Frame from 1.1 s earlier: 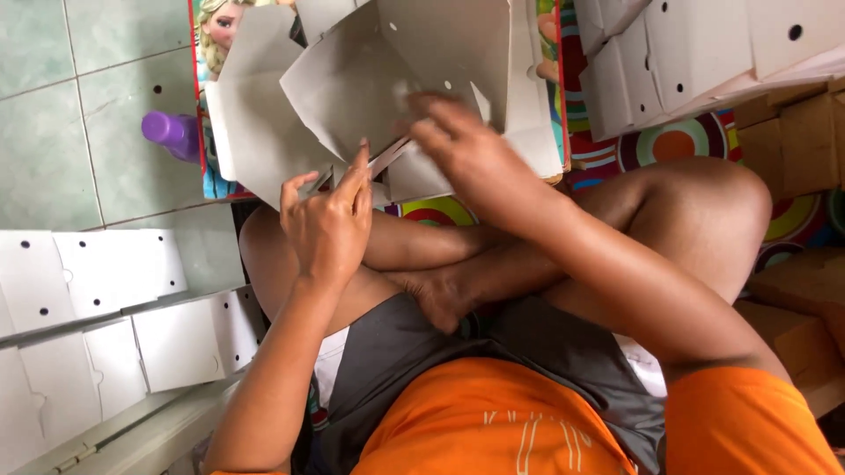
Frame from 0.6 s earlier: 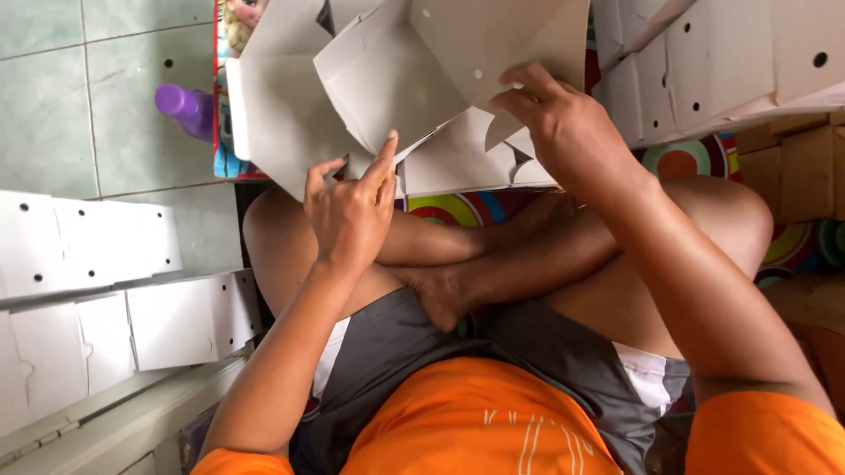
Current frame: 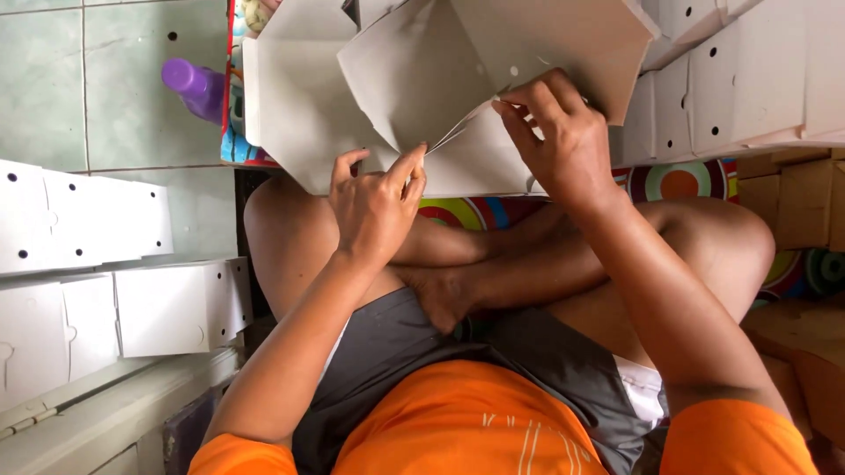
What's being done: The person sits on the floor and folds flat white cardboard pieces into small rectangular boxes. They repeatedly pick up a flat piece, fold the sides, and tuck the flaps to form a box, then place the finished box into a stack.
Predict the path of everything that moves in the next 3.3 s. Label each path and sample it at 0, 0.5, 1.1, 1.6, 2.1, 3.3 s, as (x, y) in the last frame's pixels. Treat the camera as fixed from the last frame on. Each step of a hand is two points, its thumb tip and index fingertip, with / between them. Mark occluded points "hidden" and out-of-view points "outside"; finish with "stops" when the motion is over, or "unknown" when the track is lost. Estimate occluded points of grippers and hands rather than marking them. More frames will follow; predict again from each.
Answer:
white cardboard box with lid flap: (456, 66) (445, 69) (438, 75) (450, 61) (453, 254) (443, 315)
left hand: (407, 164)/(424, 151) (406, 160)/(423, 151) (411, 165)/(431, 155) (418, 169)/(435, 128) (314, 205)/(308, 163) (389, 279)/(393, 292)
right hand: (501, 100)/(513, 102) (491, 109)/(480, 111) (481, 114)/(466, 119) (469, 134)/(461, 138) (511, 287)/(528, 295) (515, 296)/(503, 237)

